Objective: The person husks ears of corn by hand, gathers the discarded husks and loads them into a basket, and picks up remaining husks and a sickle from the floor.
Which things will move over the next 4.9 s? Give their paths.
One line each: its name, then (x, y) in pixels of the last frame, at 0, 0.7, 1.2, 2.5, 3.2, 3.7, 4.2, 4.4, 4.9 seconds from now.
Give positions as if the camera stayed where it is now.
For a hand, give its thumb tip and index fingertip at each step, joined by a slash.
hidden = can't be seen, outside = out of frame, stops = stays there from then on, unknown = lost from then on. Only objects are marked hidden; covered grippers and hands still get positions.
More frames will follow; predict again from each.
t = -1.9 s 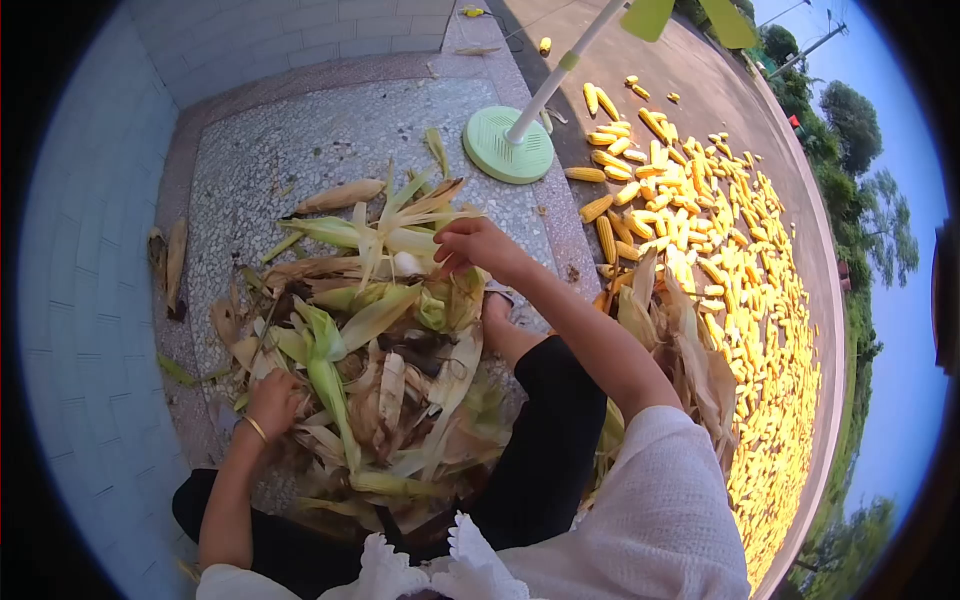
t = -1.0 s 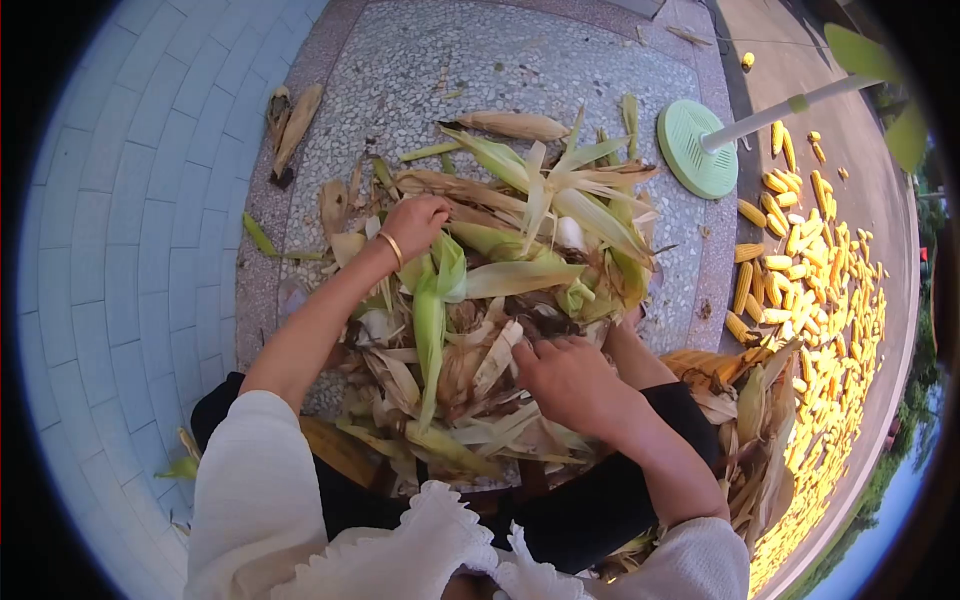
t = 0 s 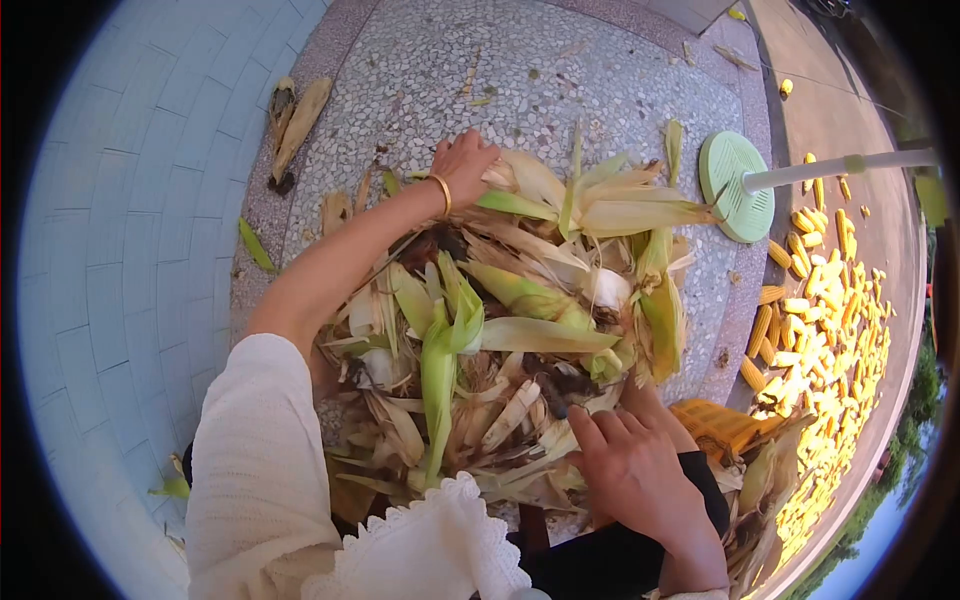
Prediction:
short ear of corn with a withered tip: (510, 169) (433, 512) (412, 453) (494, 340) (541, 288) (343, 388) (293, 370) (376, 397) (443, 464)
splayed green and cream corn husk: (578, 207) (444, 484) stops
left hand: (477, 183)/(486, 159) (449, 502)/(430, 457) (434, 430)/(413, 402) (392, 382)/(379, 383) (297, 354)/(278, 316) (398, 342)/(418, 338) (303, 322)/(326, 301) (423, 397)/(397, 341) (466, 486)/(479, 402)
right hand: (582, 461)/(583, 418) (467, 507)/(479, 478) (452, 448)/(468, 435) (573, 232)/(565, 211) (657, 250)/(651, 249) (461, 349)/(455, 354) (549, 468)/(540, 457) (509, 450)/(519, 396) (513, 434)/(517, 428)

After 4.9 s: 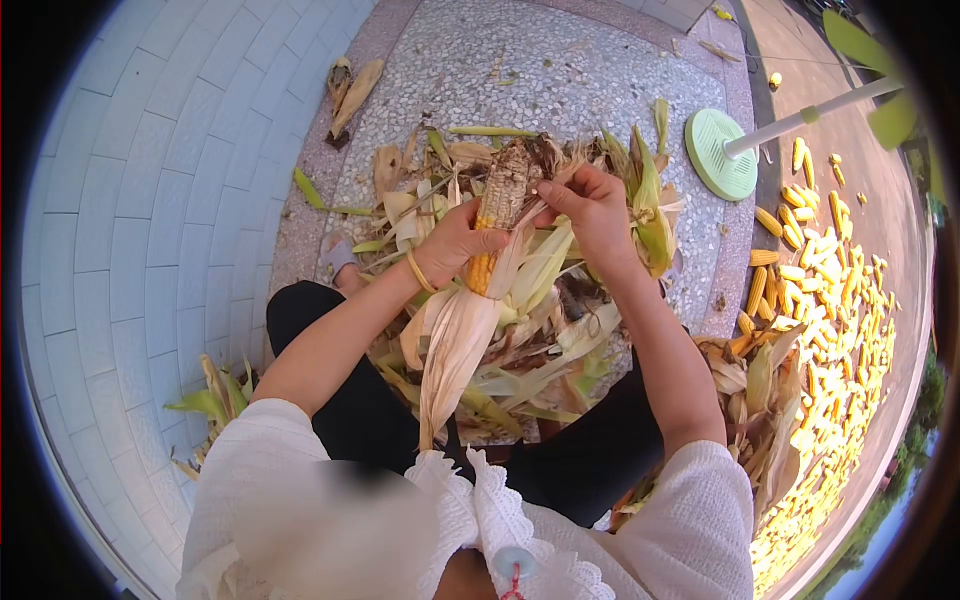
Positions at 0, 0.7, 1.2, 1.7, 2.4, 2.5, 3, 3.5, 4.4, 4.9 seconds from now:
short ear of corn with a withered tip: (497, 217) (421, 168) (424, 169) (423, 206) (408, 232) (419, 230) (395, 188) (473, 235) (420, 269) (528, 194)
left hand: (511, 240)/(516, 209) (447, 190)/(429, 161) (428, 165)/(430, 152) (441, 192)/(440, 187) (418, 233)/(427, 218) (436, 241)/(439, 220) (385, 166)/(394, 174) (484, 260)/(490, 226) (445, 274)/(430, 226) (469, 217)/(473, 192)
right hand: (542, 188)/(544, 191) (521, 183)/(545, 135) (449, 244)/(458, 221) (457, 269)/(475, 246) (578, 259)/(576, 200) (550, 241)/(547, 173) (432, 313)/(441, 305) (504, 204)/(506, 183) (499, 270)/(515, 239) (541, 202)/(527, 212)

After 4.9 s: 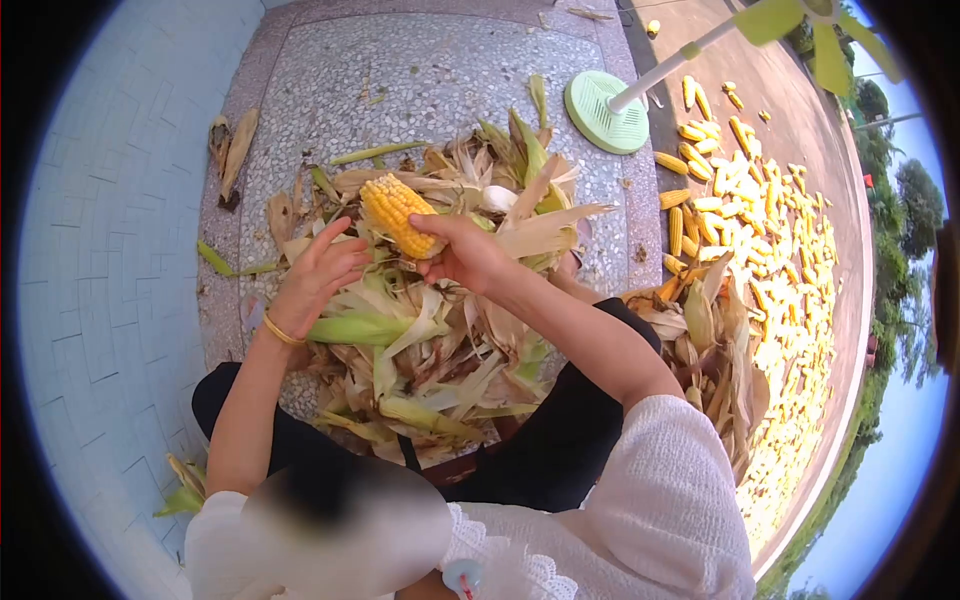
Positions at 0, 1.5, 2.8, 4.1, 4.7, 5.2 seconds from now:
long ear of corn with tan husk: (365, 180) (380, 183) (367, 272) (328, 281) (280, 287) (350, 285)
left hand: (347, 255)/(351, 226) (350, 200)/(351, 179) (356, 246)/(351, 234) (273, 229)/(288, 231) (189, 274)/(202, 271) (340, 258)/(341, 240)
right hand: (414, 219)/(406, 231) (487, 234)/(480, 205) (368, 243)/(368, 219) (323, 294)/(325, 301) (475, 339)/(469, 329) (361, 273)/(364, 255)

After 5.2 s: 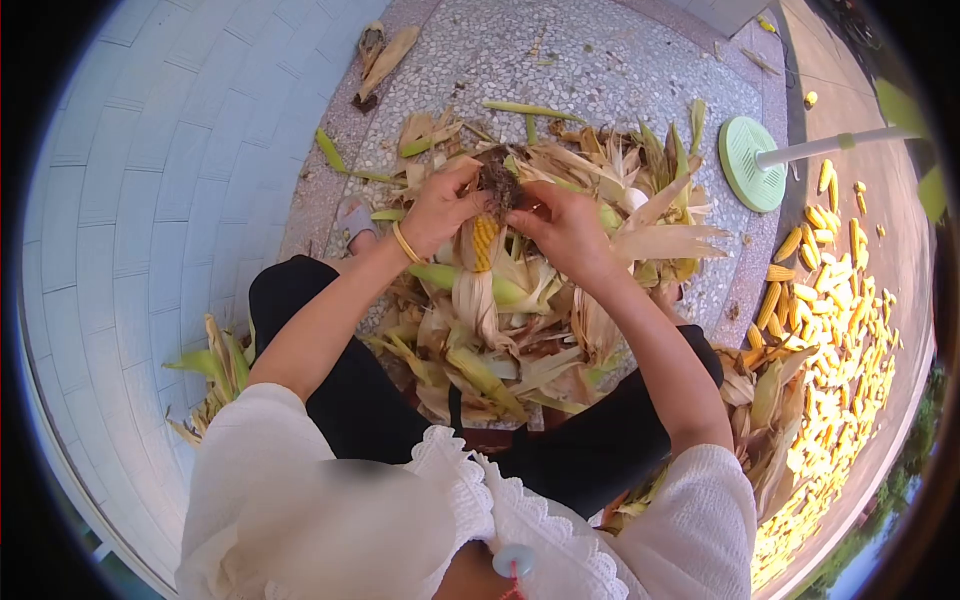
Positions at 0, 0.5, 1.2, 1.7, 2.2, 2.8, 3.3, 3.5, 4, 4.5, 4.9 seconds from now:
long ear of corn with tan husk: (486, 225) (493, 200) (415, 181) (372, 170) (439, 146) (423, 126) (441, 174) (451, 189) (457, 169) (526, 207) (476, 144)
left hand: (495, 195)/(499, 179) (506, 208)/(505, 170) (353, 102)/(382, 114) (301, 108)/(326, 115) (351, 64)/(403, 72) (449, 120)/(450, 111) (455, 163)/(468, 164) (460, 178)/(477, 181) (476, 206)/(481, 178) (524, 270)/(541, 200) (480, 185)/(512, 160)
right hand: (514, 218)/(522, 202) (517, 191)/(517, 197) (529, 196)/(523, 200) (564, 222)/(584, 178) (486, 241)/(494, 210) (451, 222)/(458, 195) (470, 275)/(476, 258) (472, 294)/(476, 282) (513, 265)/(525, 213) (591, 145)/(590, 159) (580, 143)/(580, 151)

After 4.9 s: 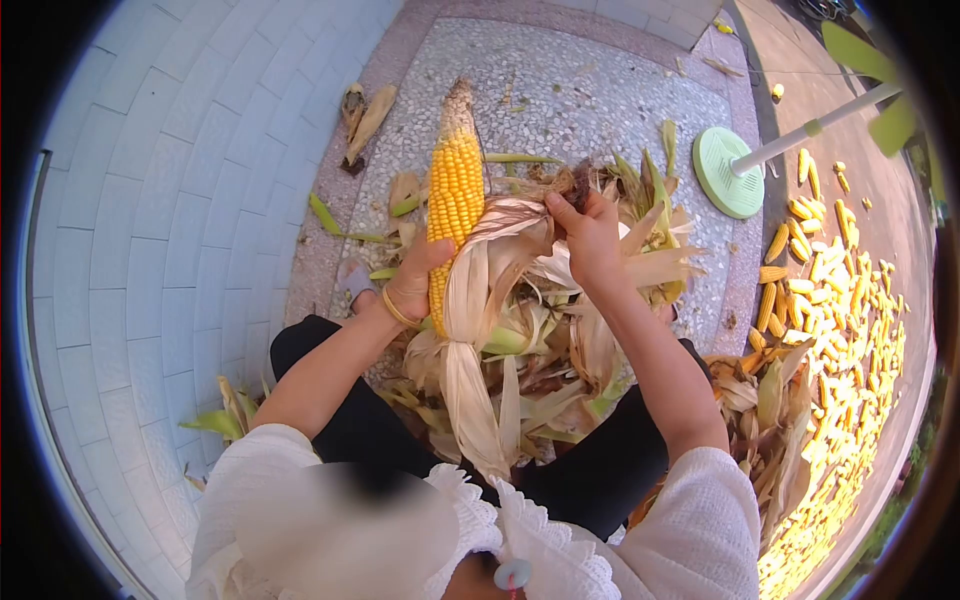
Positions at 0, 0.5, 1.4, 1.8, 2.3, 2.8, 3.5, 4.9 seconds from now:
long ear of corn with tan husk: (454, 210) (347, 173) (495, 252) (445, 207) (432, 197) (423, 192) (420, 194) (501, 290)
left hand: (461, 249)/(489, 218) (344, 175)/(367, 153) (488, 280)/(531, 239) (421, 192)/(463, 178) (417, 207)/(437, 170) (382, 193)/(436, 156) (438, 185)/(429, 178) (489, 328)/(485, 265)
right hand: (549, 194)/(550, 201) (585, 233)/(588, 240) (529, 218)/(530, 221) (537, 225)/(540, 234) (520, 250)/(532, 195) (463, 314)/(447, 277) (454, 281)/(463, 267) (551, 222)/(557, 239)

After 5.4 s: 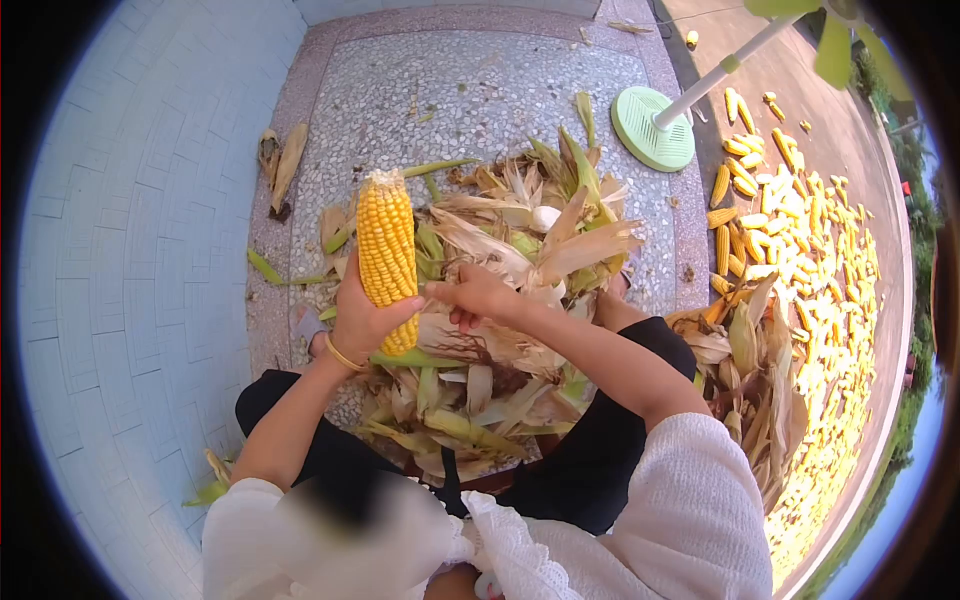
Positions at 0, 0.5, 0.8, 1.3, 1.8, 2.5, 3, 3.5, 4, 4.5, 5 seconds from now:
long ear of corn with tan husk: (387, 262) (469, 306) (606, 230) (806, 156) hidden hidden hidden hidden hidden hidden hidden
splayed pale dry corn husk: (537, 270) (537, 270) (537, 270) (537, 270) (537, 270) (537, 270) (518, 272) (513, 295) stops
left hand: (419, 303)/(391, 248) (445, 343)/(448, 286) (431, 303)/(431, 252) (412, 289)/(411, 252) (400, 303)/(397, 268) (402, 313)/(405, 283) (476, 318)/(470, 244) (468, 332)/(466, 287) (422, 209)/(418, 216) (410, 281)/(406, 279) (347, 208)/(344, 205)
right hand: (436, 291)/(449, 289) (482, 301)/(480, 289) (639, 225)/(637, 235) (778, 157)/(779, 158) (570, 295)/(565, 276) (523, 302)/(517, 290) (537, 285)/(532, 262) (547, 285)/(540, 258) (548, 283)/(539, 254) (540, 296)/(531, 269) (529, 288)/(512, 258)

